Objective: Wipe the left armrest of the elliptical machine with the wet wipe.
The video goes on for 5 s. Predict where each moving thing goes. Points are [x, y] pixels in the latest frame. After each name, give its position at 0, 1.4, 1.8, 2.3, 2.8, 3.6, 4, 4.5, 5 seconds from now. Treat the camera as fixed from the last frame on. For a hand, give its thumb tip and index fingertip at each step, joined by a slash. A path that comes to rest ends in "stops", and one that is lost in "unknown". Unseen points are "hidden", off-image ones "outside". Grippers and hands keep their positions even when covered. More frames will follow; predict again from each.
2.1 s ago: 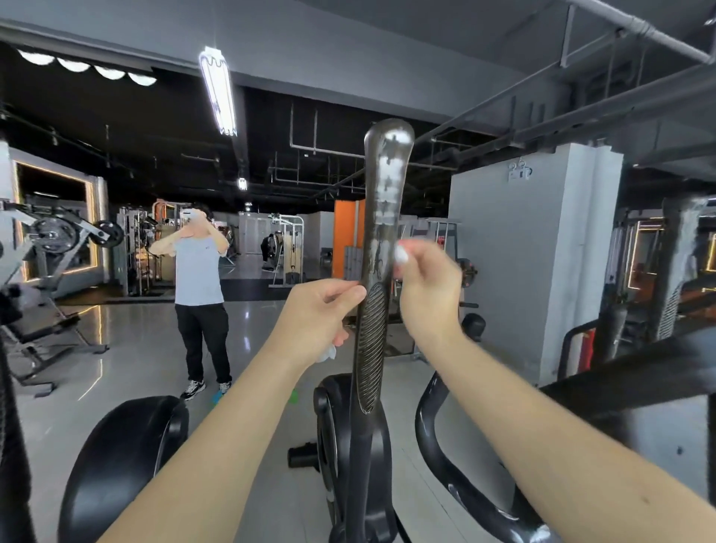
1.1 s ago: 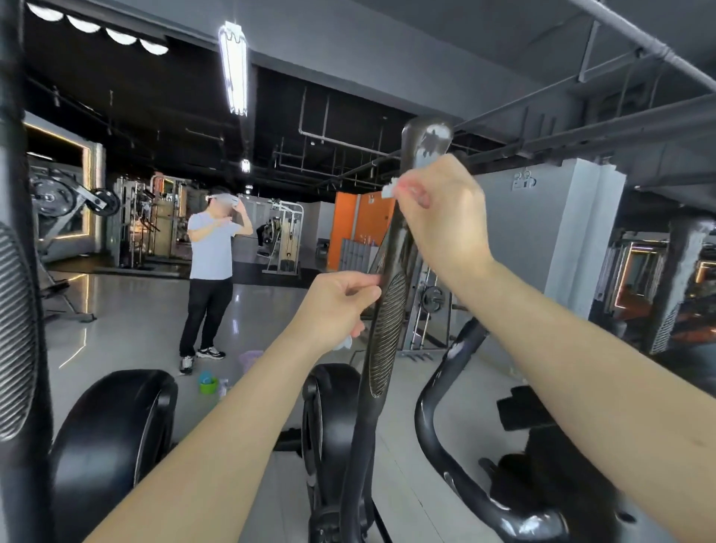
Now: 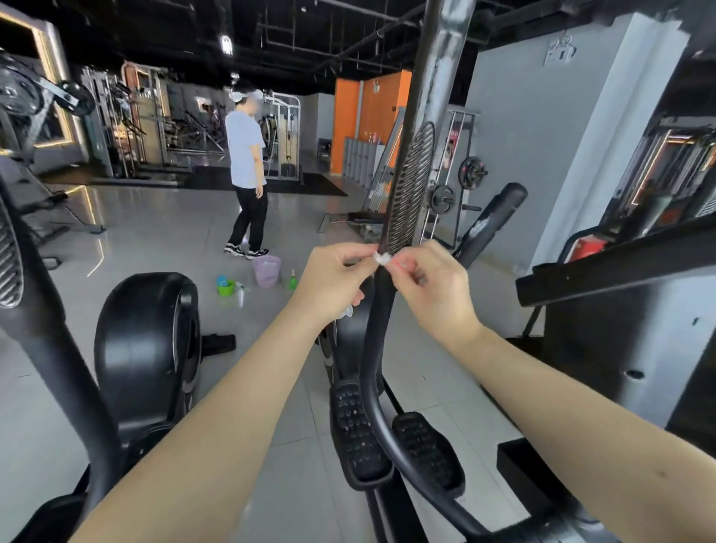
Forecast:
white wet wipe: [383, 260] [385, 257] [391, 254] [414, 81] [393, 198] [396, 312] [389, 295] [391, 304] [386, 322]
left hand: [375, 257]/[384, 251] [364, 270]/[378, 261] [378, 248]/[381, 247] [415, 67]/[418, 82] [391, 202]/[390, 206] [378, 319]/[391, 316] [357, 306]/[378, 304] [348, 322]/[370, 320] [361, 334]/[371, 326]
right hand: [393, 264]/[396, 268] [398, 265]/[399, 273] [397, 259]/[393, 261] [440, 185]/[426, 171] [427, 236]/[417, 230] [395, 314]/[395, 319] [378, 306]/[391, 312] [376, 316]/[393, 323] [379, 331]/[388, 332]

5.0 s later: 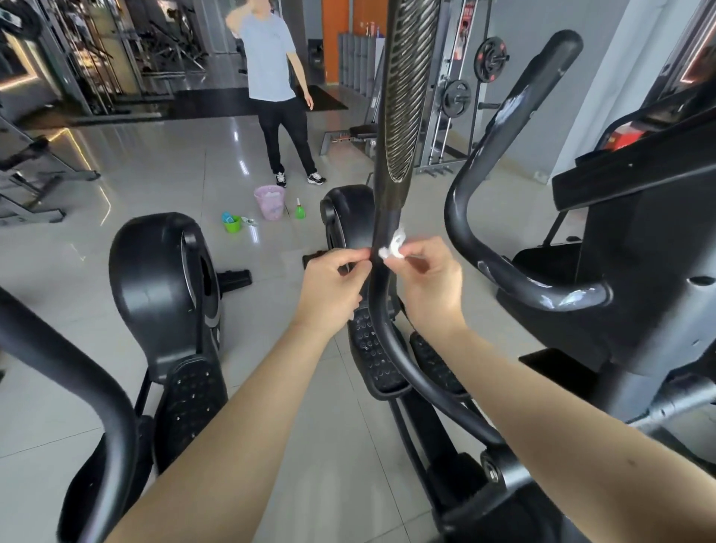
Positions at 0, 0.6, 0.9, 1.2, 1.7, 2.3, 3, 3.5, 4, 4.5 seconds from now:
white wet wipe: [394, 245] [378, 309] [382, 333] [384, 227] [384, 340] [385, 338] [452, 408] [377, 299] [387, 239] [350, 334]
small white wipe wrapper: hidden hidden hidden [344, 345] hidden hidden hidden [357, 366] [359, 339] [312, 393]
left hand: [365, 261]/[376, 251] [364, 281]/[370, 274] [363, 290]/[370, 283] [345, 297]/[367, 293] [350, 327]/[372, 311] [377, 352]/[387, 338] [377, 362]/[396, 345] [356, 320]/[373, 309] [359, 289]/[371, 276] [329, 329]/[334, 327]
right hand: [386, 255]/[396, 256] [368, 316]/[387, 318] [373, 344]/[393, 344] [368, 237]/[405, 255] [378, 351]/[397, 350] [380, 350]/[397, 345] [464, 434]/[477, 425] [362, 307]/[391, 311] [365, 249]/[390, 256] [342, 340]/[352, 341]

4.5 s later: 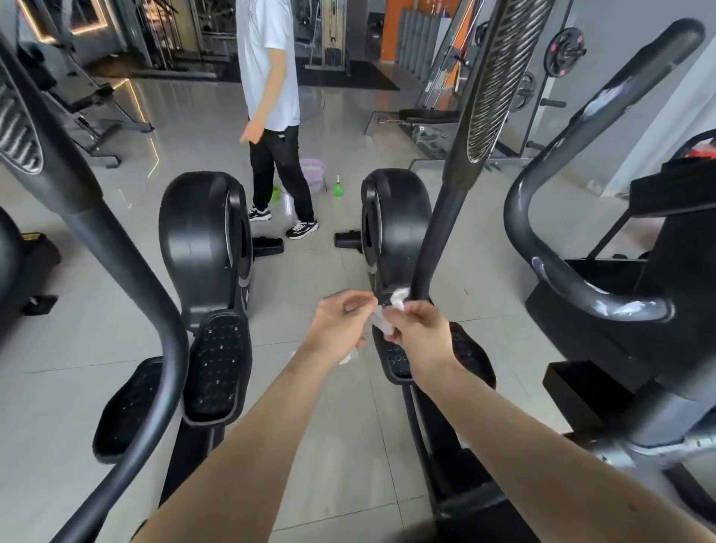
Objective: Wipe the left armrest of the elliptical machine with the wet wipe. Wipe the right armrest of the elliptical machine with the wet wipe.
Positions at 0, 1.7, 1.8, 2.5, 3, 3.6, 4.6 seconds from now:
white wet wipe: [392, 308] [396, 196] [398, 189] [441, 196] [473, 193] [434, 179] outside
small white wipe wrapper: [348, 356] [352, 195] [358, 190] [403, 182] [450, 180] [426, 181] outside
left hand: [372, 299]/[378, 298] [386, 186]/[385, 199] [393, 184]/[387, 199] [432, 192]/[425, 195] [470, 184]/[474, 184] [441, 177]/[438, 180] outside

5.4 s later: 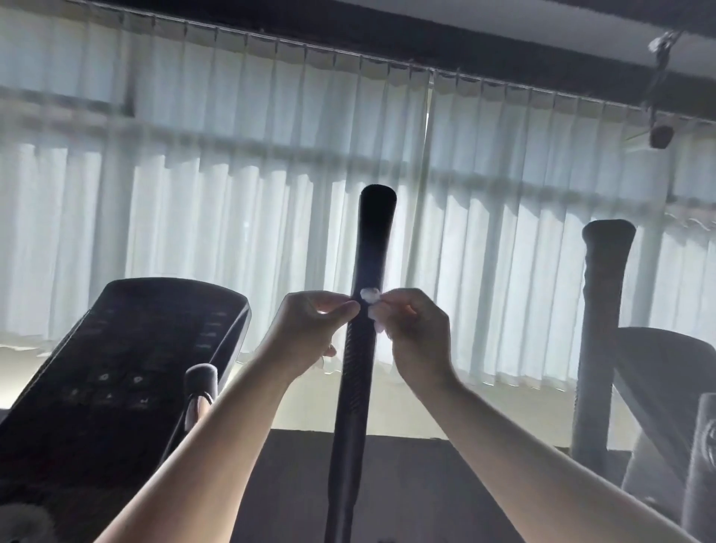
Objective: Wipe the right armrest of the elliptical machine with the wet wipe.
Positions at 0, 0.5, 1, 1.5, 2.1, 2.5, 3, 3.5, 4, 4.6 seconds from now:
white wet wipe: [370, 298] [363, 231] hidden hidden hidden [355, 424] [335, 479] [320, 495] [355, 472] [340, 517]
small white wipe wrapper: hidden hidden hidden [299, 447] [295, 489] [298, 525] outside outside outside outside
left hand: [354, 303]/[357, 302] [353, 304]/[354, 301] [344, 316]/[350, 320] [330, 387]/[339, 390] [326, 419]/[341, 409] [328, 441]/[344, 436] [319, 485]/[331, 478] [315, 502]/[333, 496] [316, 504]/[330, 490] [310, 513]/[329, 491]
right hand: [376, 315]/[373, 316] [374, 249]/[363, 247] [363, 315]/[344, 326] [345, 379]/[333, 397] [361, 408]/[336, 418] [368, 429]/[358, 435] [352, 483]/[344, 480] [342, 499]/[327, 501] [371, 482]/[358, 481] [346, 521]/[343, 523]

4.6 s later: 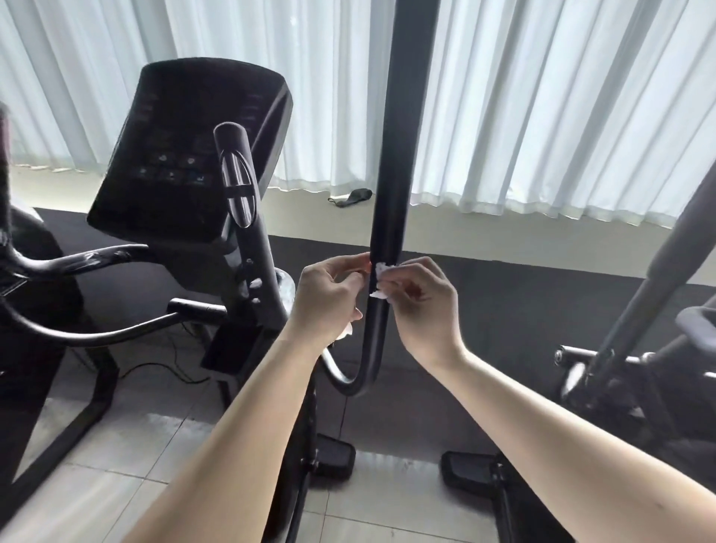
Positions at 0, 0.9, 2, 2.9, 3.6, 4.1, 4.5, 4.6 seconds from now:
white wet wipe: [381, 278] [356, 357] [375, 334] [376, 330] [362, 387] [360, 390] [355, 391] [354, 392]
small white wipe wrapper: [345, 331] [335, 385] hidden hidden hidden hidden hidden hidden
left hand: [355, 273]/[372, 258] [348, 331]/[368, 321] [371, 308]/[367, 311] [393, 326]/[379, 331] [375, 380]/[365, 380] [370, 387]/[358, 390] [363, 396]/[350, 378] [363, 395]/[351, 384]
right hand: [387, 281]/[383, 282] [367, 354]/[364, 359] [380, 320]/[379, 328] [408, 333]/[390, 322] [392, 380]/[374, 360] [384, 390]/[373, 363] [377, 396]/[372, 362] [377, 397]/[374, 362]

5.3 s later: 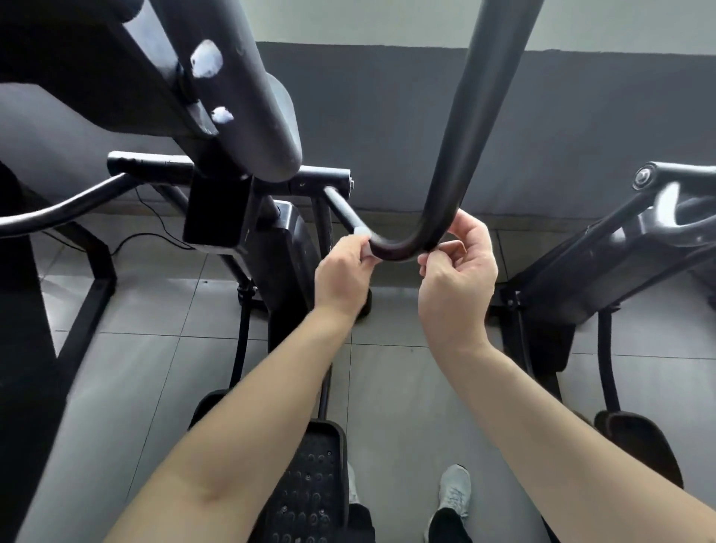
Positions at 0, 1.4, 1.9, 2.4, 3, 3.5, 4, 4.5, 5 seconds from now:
white wet wipe: [367, 247] [426, 318] [446, 229] [433, 273] [325, 89] hidden outside outside hidden
left hand: [378, 257]/[368, 251] [411, 337]/[410, 304] [453, 210]/[447, 193] [437, 263]/[403, 223] [310, 53]/[323, 51] unknown
right hand: [437, 261]/[437, 216] [429, 314]/[424, 318] [445, 235]/[435, 238] [443, 254]/[436, 254] [342, 46]/[299, 55] unknown

